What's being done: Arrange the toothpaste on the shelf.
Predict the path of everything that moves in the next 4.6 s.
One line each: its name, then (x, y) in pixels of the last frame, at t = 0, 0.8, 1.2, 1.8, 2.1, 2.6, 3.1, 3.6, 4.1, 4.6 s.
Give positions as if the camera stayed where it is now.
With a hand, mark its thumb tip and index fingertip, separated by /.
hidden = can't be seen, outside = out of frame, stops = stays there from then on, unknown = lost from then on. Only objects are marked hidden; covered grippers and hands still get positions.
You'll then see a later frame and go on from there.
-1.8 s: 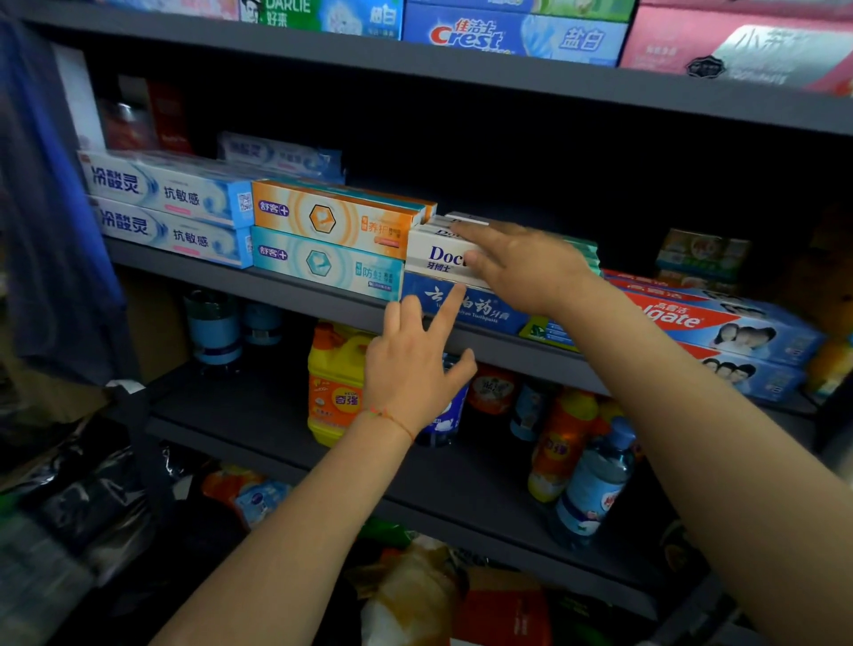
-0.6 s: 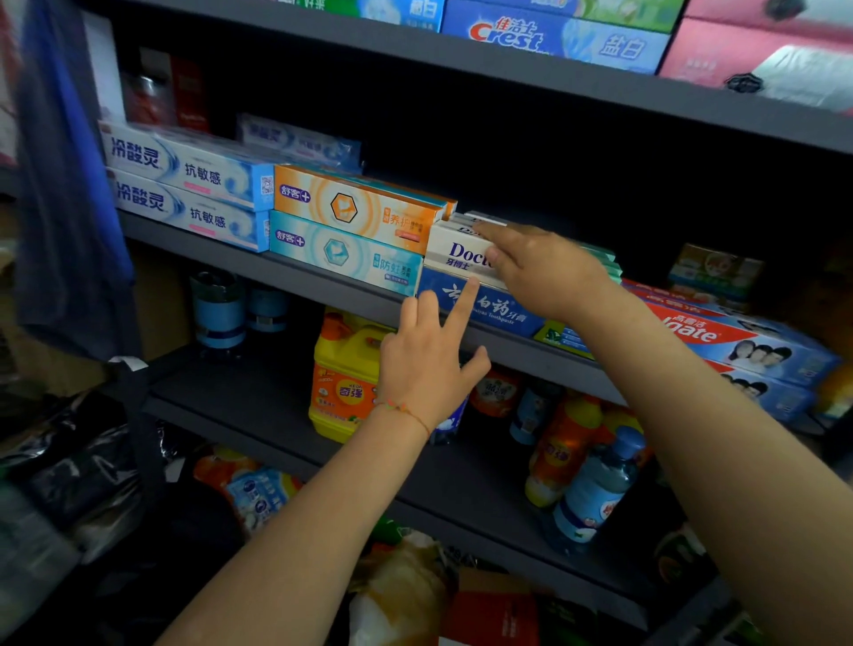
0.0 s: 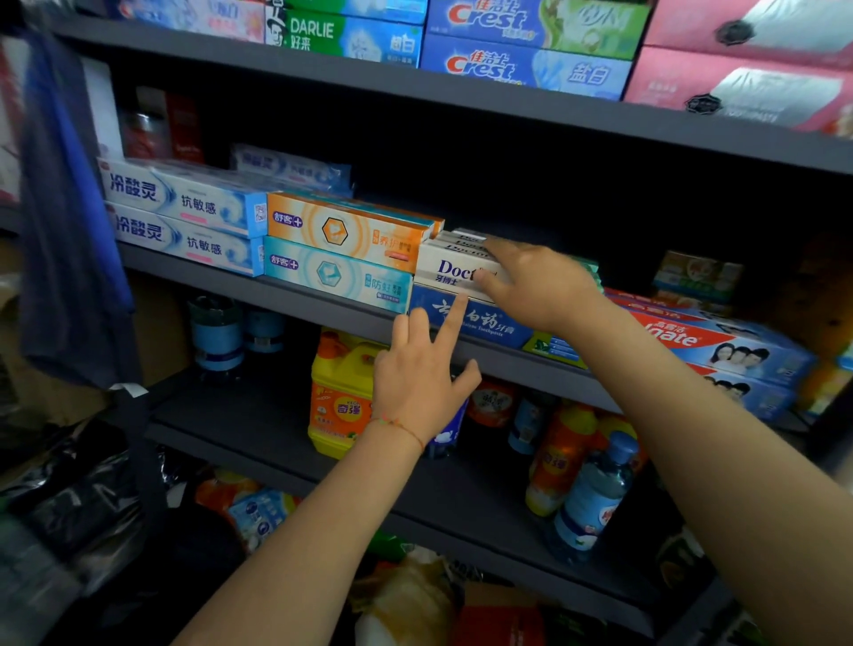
red and blue Colgate toothpaste box: (693, 344) (693, 344) (693, 344) (693, 344) (693, 344) (744, 352) (744, 353) (732, 356) (727, 349) (722, 345)
left hand: (471, 356)/(451, 292) (472, 353)/(451, 286) (472, 355)/(450, 289) (472, 354)/(448, 289) (469, 356)/(448, 290) (543, 328)/(542, 249) (544, 323)/(532, 256) (516, 333)/(469, 259) (579, 346)/(590, 257) (621, 355)/(641, 288)
right hand: (476, 268)/(491, 233) (458, 265)/(489, 224) (466, 231)/(504, 223) (452, 241)/(483, 236) (459, 248)/(490, 236) (585, 343)/(616, 269) (585, 333)/(611, 279) (577, 352)/(605, 277) (638, 375)/(664, 288) (645, 368)/(670, 295)

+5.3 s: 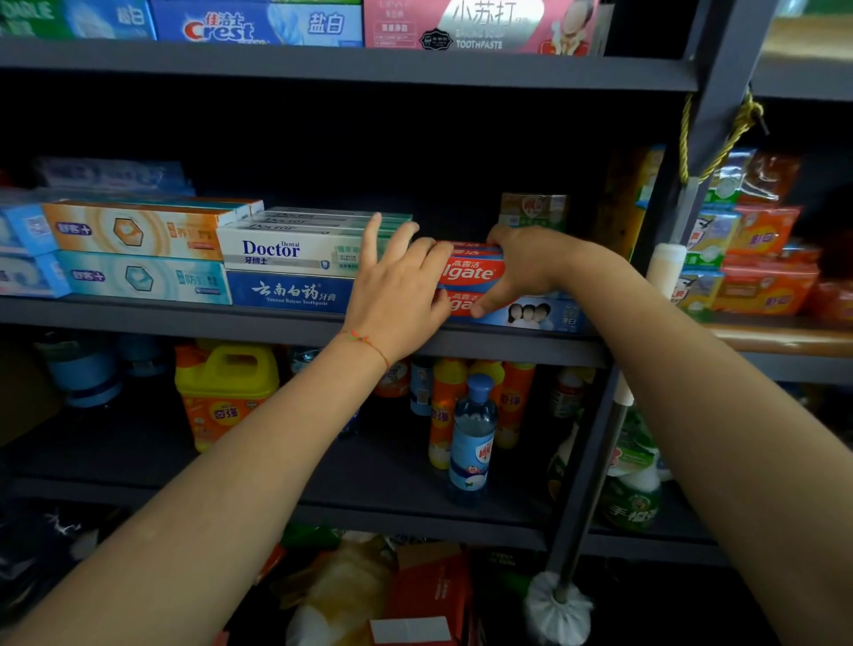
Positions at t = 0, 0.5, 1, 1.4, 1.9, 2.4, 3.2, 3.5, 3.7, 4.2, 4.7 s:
left hand: (447, 290)/(439, 242) (456, 285)/(446, 238) (457, 291)/(459, 235) (455, 352)/(442, 315) (447, 351)/(430, 314) (431, 349)/(409, 308) (341, 341)/(312, 305) (307, 324)/(292, 321) (304, 330)/(293, 337) (224, 318)/(231, 334) outside
right hand: (473, 315)/(486, 247) (498, 307)/(486, 257) (491, 274)/(515, 200) (531, 335)/(542, 308) (519, 342)/(538, 300) (503, 336)/(540, 290) (361, 345)/(370, 306) (363, 328)/(370, 310) (364, 359)/(363, 338) (341, 390)/(341, 357) (77, 209)/(112, 234)

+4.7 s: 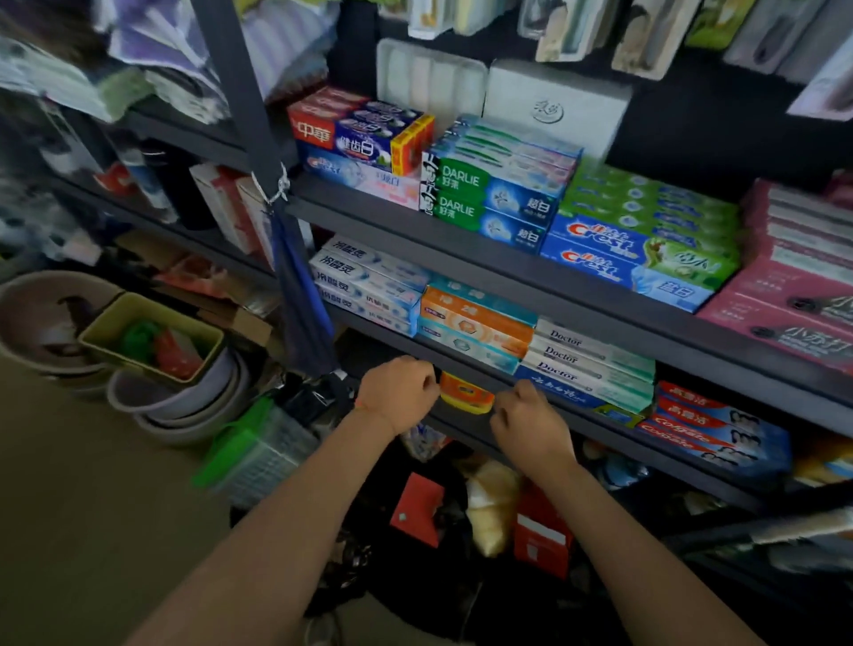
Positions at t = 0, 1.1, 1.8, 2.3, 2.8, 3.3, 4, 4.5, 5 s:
left hand: (433, 376)/(429, 382) (453, 378)/(448, 353) (466, 381)/(462, 346) (469, 381)/(466, 345) (446, 367)/(437, 338) (437, 359)/(414, 325) (446, 360)/(428, 328) stops
right hand: (497, 406)/(500, 403) (472, 380)/(476, 367) (463, 332)/(482, 307) stops

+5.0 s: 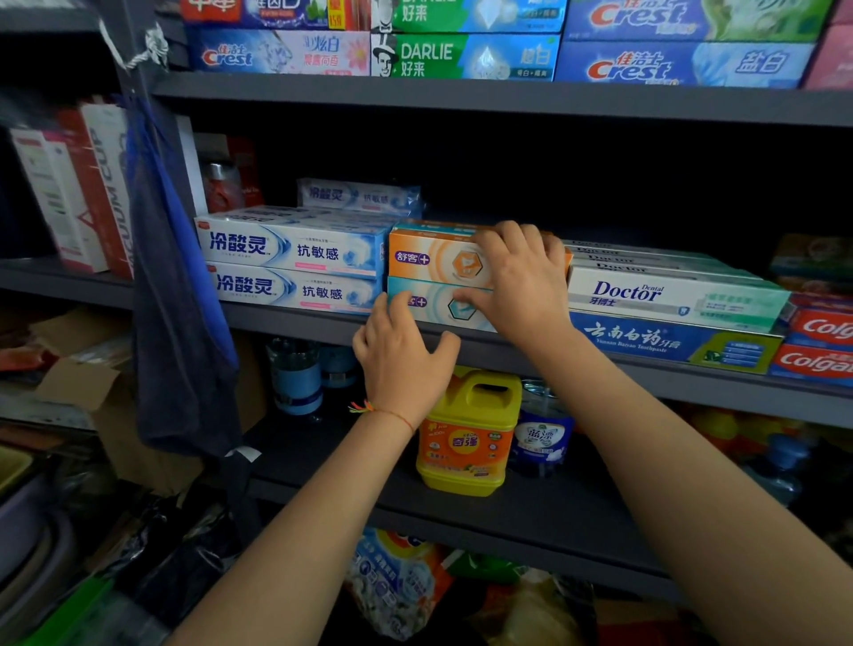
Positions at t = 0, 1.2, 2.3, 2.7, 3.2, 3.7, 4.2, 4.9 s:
left hand: (446, 330)/(407, 293) (457, 298)/(446, 233) (481, 289)/(458, 240) (497, 293)/(482, 222) (501, 295)/(478, 228) (503, 297)/(476, 237) (501, 297)/(476, 236) (565, 298)/(567, 224)
right hand: (456, 288)/(482, 233) (466, 287)/(491, 234) (500, 295)/(510, 232) (493, 303)/(507, 231) (469, 248)/(502, 241) (456, 201)/(462, 223) (458, 191)/(468, 221) (591, 296)/(606, 247)

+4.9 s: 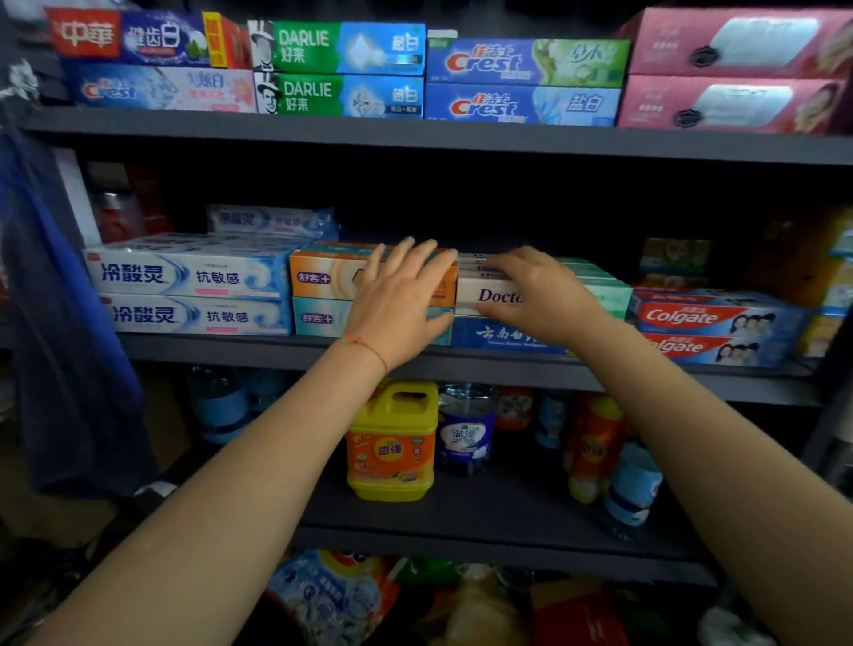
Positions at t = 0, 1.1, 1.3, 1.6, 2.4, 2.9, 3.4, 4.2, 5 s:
left hand: (455, 306)/(450, 240) (466, 317)/(471, 257) (412, 314)/(406, 248) (279, 356)/(255, 304) (233, 348)/(174, 293) (237, 346)/(175, 288) (238, 345)/(179, 288) (264, 362)/(232, 313) (255, 338)/(215, 289)
right hand: (479, 303)/(491, 259) (496, 306)/(502, 258) (477, 291)/(482, 238) (343, 307)/(335, 264) (236, 295)/(234, 240) (241, 283)/(238, 242) (238, 278)/(232, 245) (247, 262)/(230, 237) (242, 258)/(228, 229)

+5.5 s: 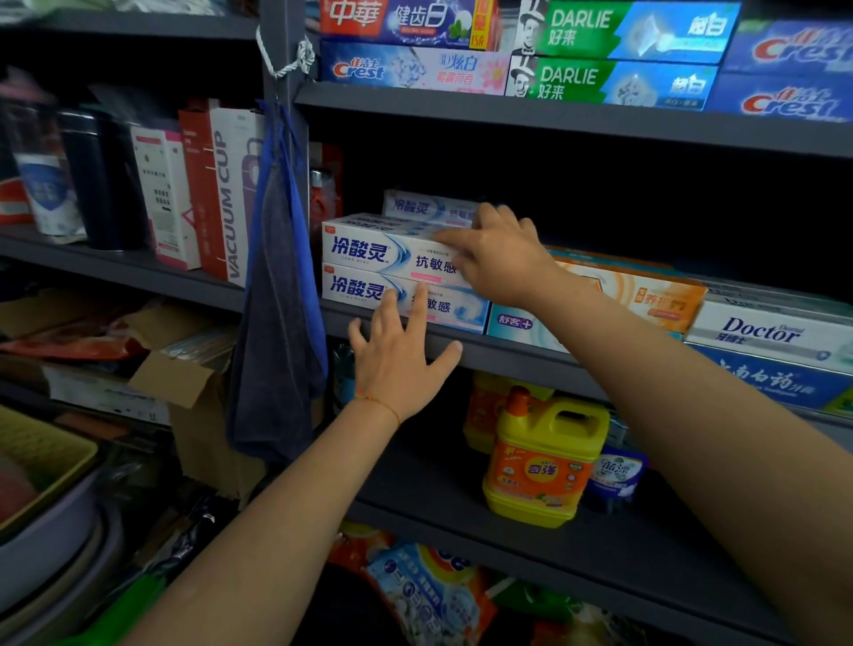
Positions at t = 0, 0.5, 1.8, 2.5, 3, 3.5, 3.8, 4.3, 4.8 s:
left hand: (455, 337)/(419, 278) (454, 336)/(420, 277) (497, 343)/(465, 283) (487, 331)/(464, 276) (469, 295)/(439, 224) (444, 286)/(432, 233) (450, 288)/(433, 234) (444, 312)/(381, 255) (459, 291)/(431, 220)
right hand: (454, 246)/(436, 220) (463, 242)/(452, 229) (538, 274)/(535, 242) (538, 270)/(535, 245) (476, 269)/(488, 222) (460, 269)/(458, 239) (462, 268)/(459, 238) (466, 264)/(448, 230) (470, 222)/(470, 216)

